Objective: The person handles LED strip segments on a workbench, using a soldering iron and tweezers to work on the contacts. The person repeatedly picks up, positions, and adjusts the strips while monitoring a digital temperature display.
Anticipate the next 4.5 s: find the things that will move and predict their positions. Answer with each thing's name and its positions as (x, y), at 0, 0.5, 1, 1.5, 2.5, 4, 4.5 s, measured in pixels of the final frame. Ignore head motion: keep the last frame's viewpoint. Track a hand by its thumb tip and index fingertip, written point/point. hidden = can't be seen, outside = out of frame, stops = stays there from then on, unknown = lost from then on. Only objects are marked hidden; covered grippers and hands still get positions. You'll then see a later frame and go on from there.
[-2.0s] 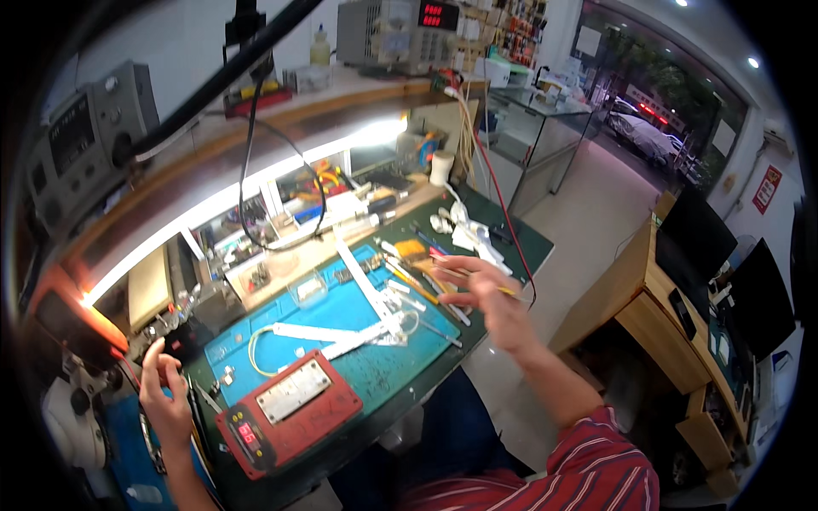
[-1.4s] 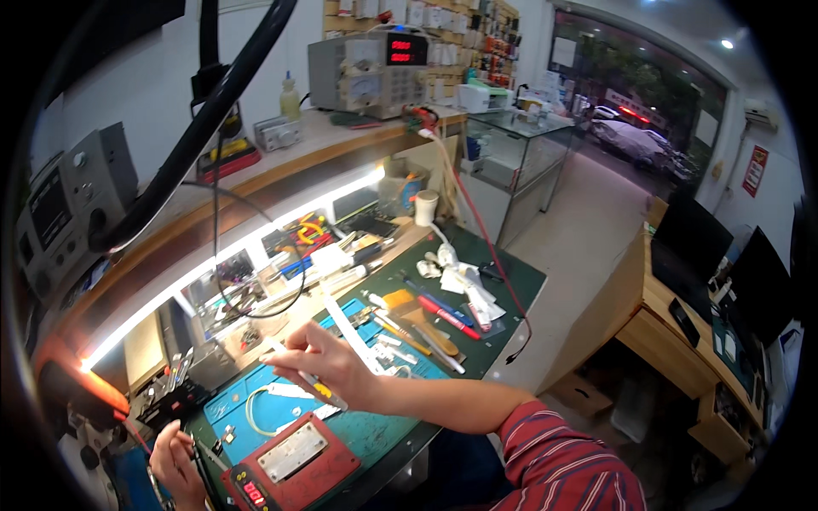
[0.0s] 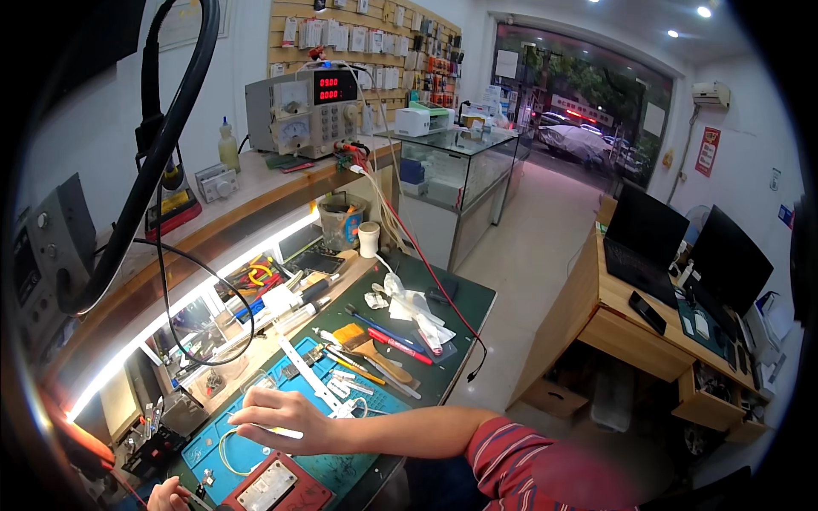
metal tweezers with yellow grip: (266, 427) (266, 429) (276, 426) (284, 424) (288, 434) (288, 376) (234, 413)
left hand: (175, 493)/(182, 490) (167, 495)/(169, 483) (183, 496)/(180, 483) (205, 490)/(198, 482) (204, 488)/(198, 483) (159, 474)/(162, 471) (156, 473)/(160, 469)
right hand: (244, 432)/(241, 424) (240, 432)/(231, 419) (254, 442)/(247, 435) (265, 447)/(265, 449) (272, 456)/(269, 456) (257, 386)/(262, 384) (225, 433)/(220, 422)

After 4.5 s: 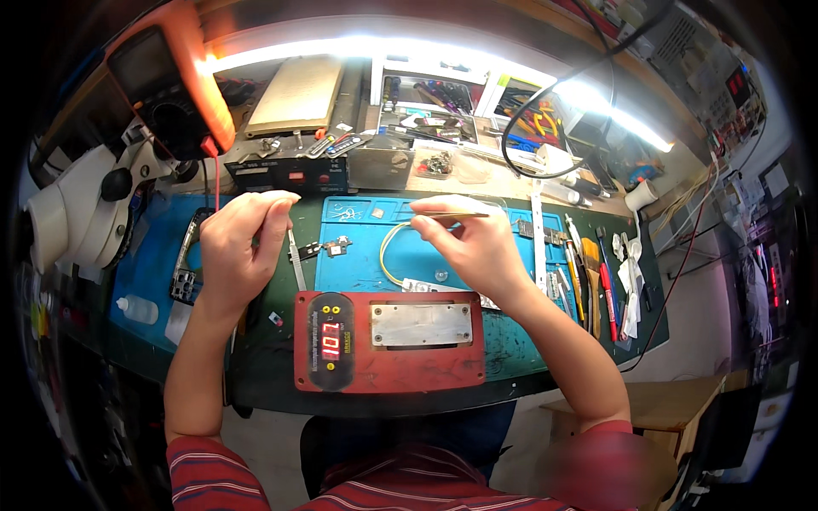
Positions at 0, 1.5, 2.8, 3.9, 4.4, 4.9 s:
metal tweezers with yellow grip: (447, 215) (438, 197) (508, 305) (531, 267) (436, 192) (474, 179)
small square metal chip: (378, 213) (380, 212) (425, 315) (441, 262) (384, 212) (388, 210)
left hand: (280, 202)/(290, 199) (293, 205)/(291, 203) (295, 210)/(295, 209) (296, 210)/(294, 211) (295, 206)/(292, 203) (293, 198)/(291, 198)
right hand: (417, 224)/(417, 208) (415, 209)/(409, 200) (482, 317)/(468, 303) (497, 274)/(487, 257) (412, 203)/(406, 196) (448, 179)/(435, 169)

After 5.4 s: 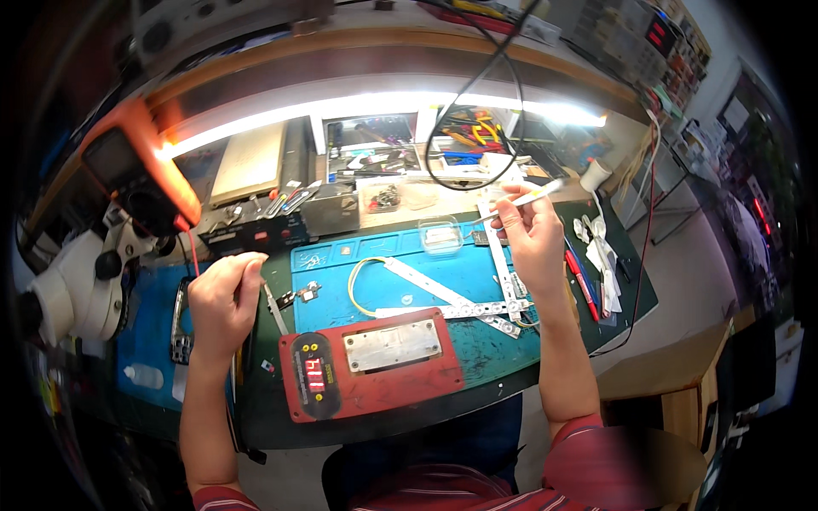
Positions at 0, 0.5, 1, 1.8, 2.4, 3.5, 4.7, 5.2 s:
metal tweezers with yellow grip: (518, 202) (468, 241) (468, 244) (468, 251) stops
small square metal chip: (345, 250) (345, 250) (345, 250) (345, 250) (345, 250) hidden (424, 307) (377, 386)
left hand: (255, 263)/(259, 261) (247, 267)/(255, 246) (240, 270)/(255, 247) (213, 284)/(224, 230) (230, 269)/(193, 221) (236, 260)/(213, 213) (257, 269)/(255, 230) (380, 401)/(385, 369)
right hand: (497, 201)/(501, 192) (465, 247)/(479, 249) (455, 238)/(457, 239) (487, 214)/(488, 218) (463, 320)/(464, 296) (352, 251)/(360, 246) (446, 326)/(436, 318) (411, 386)/(396, 378)

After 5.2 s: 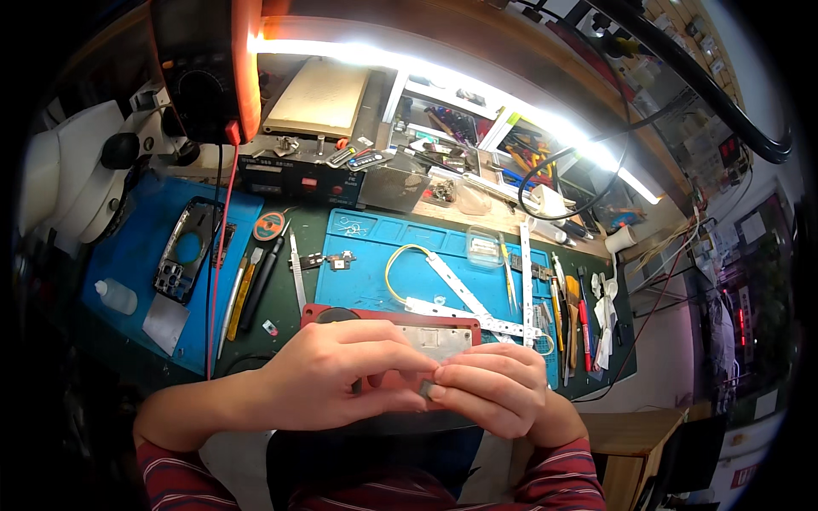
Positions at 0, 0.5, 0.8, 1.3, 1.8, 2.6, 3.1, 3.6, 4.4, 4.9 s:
small square metal chip: (427, 388) (423, 375) (421, 371) (417, 363) (415, 362) (413, 362) (413, 362) (414, 362) (414, 363) (398, 280)
left hand: (411, 402)/(430, 370) (408, 388)/(412, 364) (406, 386)/(408, 360) (402, 376)/(399, 353) (404, 374)/(394, 352) (402, 375)/(393, 354) (402, 375)/(393, 354) (402, 378)/(393, 354) (400, 376)/(394, 353) (404, 371)/(402, 345)
right hand: (445, 392)/(439, 382) (442, 385)/(440, 367) (441, 382)/(437, 364) (439, 378)/(433, 360) (444, 379)/(432, 359) (438, 380)/(432, 360) (437, 380)/(431, 361) (433, 380)/(427, 363) (435, 380)/(430, 363) (447, 368)/(442, 355)

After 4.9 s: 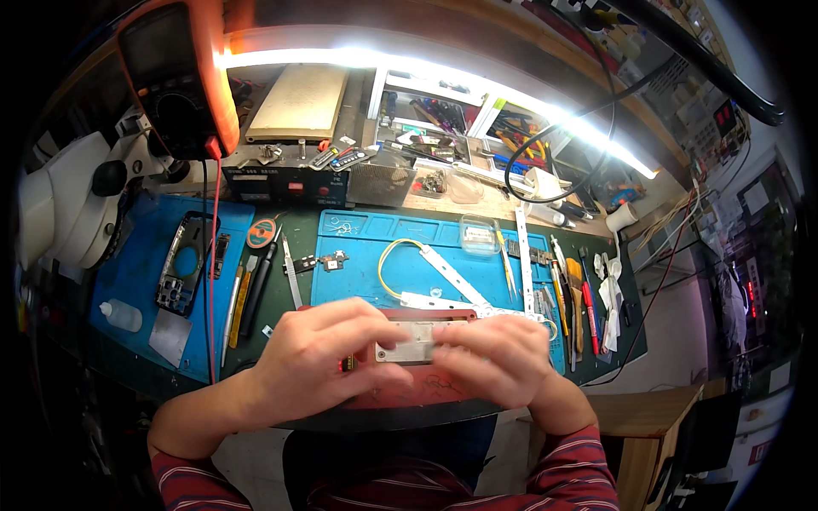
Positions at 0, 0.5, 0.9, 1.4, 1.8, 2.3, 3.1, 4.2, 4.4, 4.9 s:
metal tweezers with yellow grip: (506, 261) (506, 261) (506, 261) (506, 261) (506, 261) (506, 261) (511, 246) (541, 273) (547, 266) (597, 261)
small square metal chip: (390, 277) (380, 225) (383, 227) (383, 227) hidden hidden hidden hidden hidden hidden
white LED strip wired at both ends: (472, 308) (472, 308) (472, 308) (480, 313) (489, 295) (496, 294) (485, 306) (469, 312) (473, 300) (466, 274)
white LED strip wired at one end: (467, 290) (467, 290) (467, 290) (467, 290) (490, 294) (509, 308) (498, 315) (484, 319) stops
white LED strip wired at one end: (525, 263) (525, 263) (525, 263) (525, 263) (525, 263) (525, 263) (525, 263) (541, 289) (555, 281) (600, 259)
left hand: (400, 368)/(397, 341) (327, 238)/(326, 228) (319, 223)/(312, 223) (296, 216)/(307, 188) (295, 220)/(306, 192) (373, 281)/(385, 234) (406, 281)/(417, 263) (398, 278)/(404, 267) (400, 271)/(406, 262) (391, 243)/(394, 234)
right hand: (444, 362)/(437, 350) (401, 232)/(393, 224) (497, 219)/(495, 208) (493, 322)/(495, 300) (505, 308)/(505, 298) (509, 313)/(506, 293) (496, 257)/(505, 255) (516, 290)/(525, 256) (527, 276)/(533, 237) (557, 277)/(546, 243)

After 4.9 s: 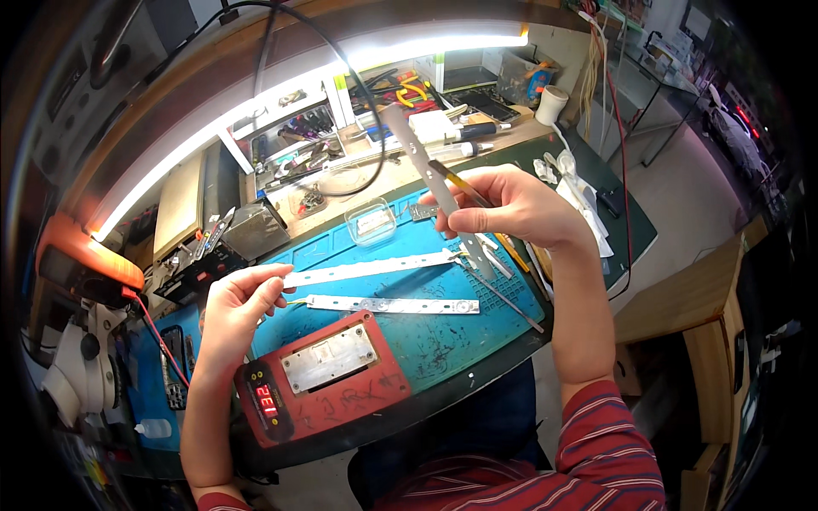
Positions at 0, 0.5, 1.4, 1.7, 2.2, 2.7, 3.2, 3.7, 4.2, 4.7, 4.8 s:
metal tweezers with yellow grip: (463, 187) (516, 284) (525, 202) (451, 213) (439, 211) (461, 210) (464, 200) (488, 172) (477, 206) (463, 330) (432, 371)
white LED strip wired at both ends: (371, 268) (365, 233) (356, 240) (351, 244) (347, 249) (349, 247) (344, 241) (383, 273) (357, 236) (340, 267) (349, 267)
white LED strip wired at one end: (437, 189) (515, 282) (533, 220) (562, 236) stops
left hand: (279, 282)/(288, 270) (279, 279)/(287, 261) (268, 278)/(283, 260) (268, 278)/(280, 262) (261, 276)/(273, 263) (261, 277)/(272, 263) (256, 273)/(269, 261) (282, 294)/(294, 276) (268, 276)/(275, 257) (264, 287)/(271, 273) (265, 288)/(271, 273)
right hand: (449, 225)/(430, 192) (532, 282)/(512, 279) (536, 207)/(528, 192) (446, 216)/(445, 197) (432, 232)/(430, 216) (432, 231)/(433, 217) (441, 211)/(436, 185) (482, 198)/(456, 179) (439, 200)/(434, 182) (430, 261)/(440, 254) (393, 311)/(410, 298)

